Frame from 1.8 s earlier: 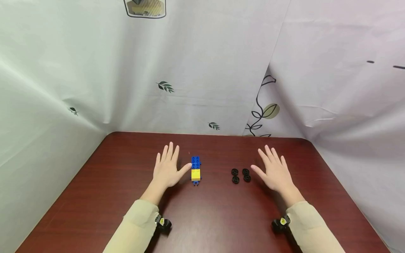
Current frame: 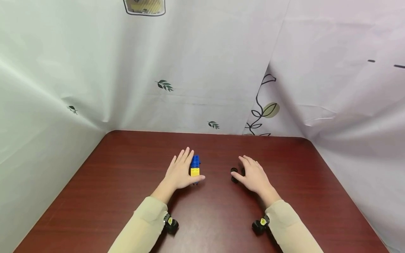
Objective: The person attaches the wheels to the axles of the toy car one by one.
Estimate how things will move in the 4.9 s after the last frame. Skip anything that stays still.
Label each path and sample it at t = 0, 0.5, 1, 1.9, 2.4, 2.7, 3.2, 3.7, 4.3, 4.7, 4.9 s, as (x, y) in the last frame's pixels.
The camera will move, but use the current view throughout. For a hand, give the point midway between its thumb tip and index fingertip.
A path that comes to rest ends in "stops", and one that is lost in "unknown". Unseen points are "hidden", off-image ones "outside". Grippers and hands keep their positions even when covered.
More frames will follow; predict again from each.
blue and yellow toy car body: (196, 169) (196, 169) (196, 168) (196, 167) (197, 166) (198, 166) (200, 167) (201, 164) stops
black toy wheel: (234, 170) (234, 170) (234, 170) (234, 170) (234, 169) (234, 167) (231, 164) (226, 162) (221, 162) (216, 163) (215, 164)
right hand: (234, 166) (230, 169) (229, 171) (229, 171) (229, 170) (228, 167) (226, 164) (222, 164) (218, 163) (216, 167) (214, 167)

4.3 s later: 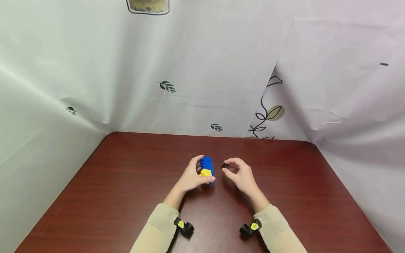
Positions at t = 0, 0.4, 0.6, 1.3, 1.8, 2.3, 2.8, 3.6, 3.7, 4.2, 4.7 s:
black toy wheel: (225, 167) (221, 168) (219, 169) (215, 172) (218, 176) stops
left hand: (205, 167) (205, 166) (204, 167) (207, 168) (211, 170) stops
right hand: (222, 168) (220, 172) (218, 172) (213, 176) (215, 173) (216, 170) (213, 171) (212, 172) (213, 172) (213, 169) (224, 164)

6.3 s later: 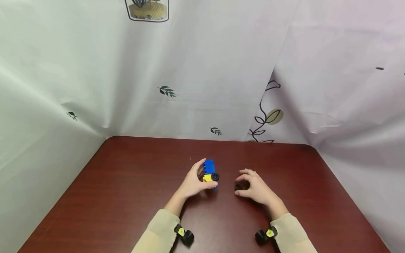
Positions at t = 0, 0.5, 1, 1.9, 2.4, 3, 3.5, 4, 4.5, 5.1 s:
blue and yellow toy car body: (209, 173) (211, 176) (214, 180) (217, 183) (220, 176) (221, 177) (221, 178) (221, 178) (224, 180) (224, 181)
black toy wheel: (215, 177) (217, 181) (220, 184) (222, 188) (226, 182) (226, 183) (226, 184) (227, 184) (230, 188) (229, 187)
black toy wheel: (238, 188) (239, 189) (234, 180) (234, 178) (231, 163) (229, 163) (226, 164) (225, 165) (228, 167) (227, 168)
left hand: (208, 171) (209, 174) (213, 179) (215, 181) (219, 175) (220, 175) (220, 176) (221, 176) (224, 179) (223, 179)
right hand: (234, 190) (234, 193) (230, 183) (229, 178) (228, 165) (227, 163) (224, 166) stops

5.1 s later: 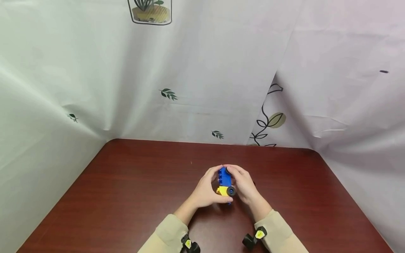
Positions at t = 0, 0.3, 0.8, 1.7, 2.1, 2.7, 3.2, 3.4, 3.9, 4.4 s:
blue and yellow toy car body: (225, 184) (226, 184) (225, 182) (221, 177) (220, 174) (220, 172) (219, 173) (218, 174) stops
black toy wheel: (231, 191) (231, 191) (231, 189) (226, 188) (223, 189) (222, 184) hidden hidden hidden hidden
black toy wheel: (228, 171) (228, 171) (227, 169) (226, 167) (225, 169) (224, 175) (221, 180) (220, 181) stops
left hand: (225, 183) (225, 183) (225, 181) (220, 179) (216, 174) (212, 168) stops
right hand: (223, 168) (224, 168) (226, 165) (222, 169) (224, 168) (222, 172) (218, 177) stops

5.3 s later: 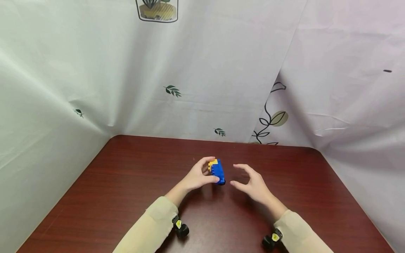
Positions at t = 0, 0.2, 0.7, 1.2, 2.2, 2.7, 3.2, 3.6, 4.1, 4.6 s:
black toy wheel: hidden hidden hidden hidden (256, 178) (255, 177) (252, 173) (248, 169) (242, 166) (236, 166)
left hand: (214, 169) (214, 169) (213, 172) (214, 176) (213, 176) (214, 176) (214, 177) (215, 177) stops
right hand: (230, 176) (233, 175) (242, 173) (248, 175) (248, 180) (249, 178) (246, 173) (244, 170) (238, 167) (234, 169)

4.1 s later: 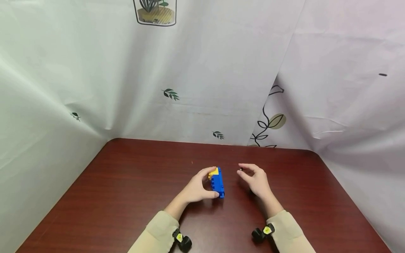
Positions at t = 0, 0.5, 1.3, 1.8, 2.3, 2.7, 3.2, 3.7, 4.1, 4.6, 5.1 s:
blue and yellow toy car body: (217, 181) (217, 181) (221, 184) (222, 185) (224, 185) (225, 185) (225, 186) (224, 184) stops
black toy wheel: (241, 169) (234, 169) (226, 171) (226, 172) (227, 173) (228, 173) (228, 174) (226, 172) stops
left hand: (215, 181) (216, 182) (218, 183) (220, 184) (222, 185) (222, 185) (224, 186) (222, 184) stops
right hand: (237, 170) (233, 172) (225, 174) (224, 173) (224, 170) (224, 170) (225, 171) (224, 168) (227, 170) (232, 174) (239, 178)

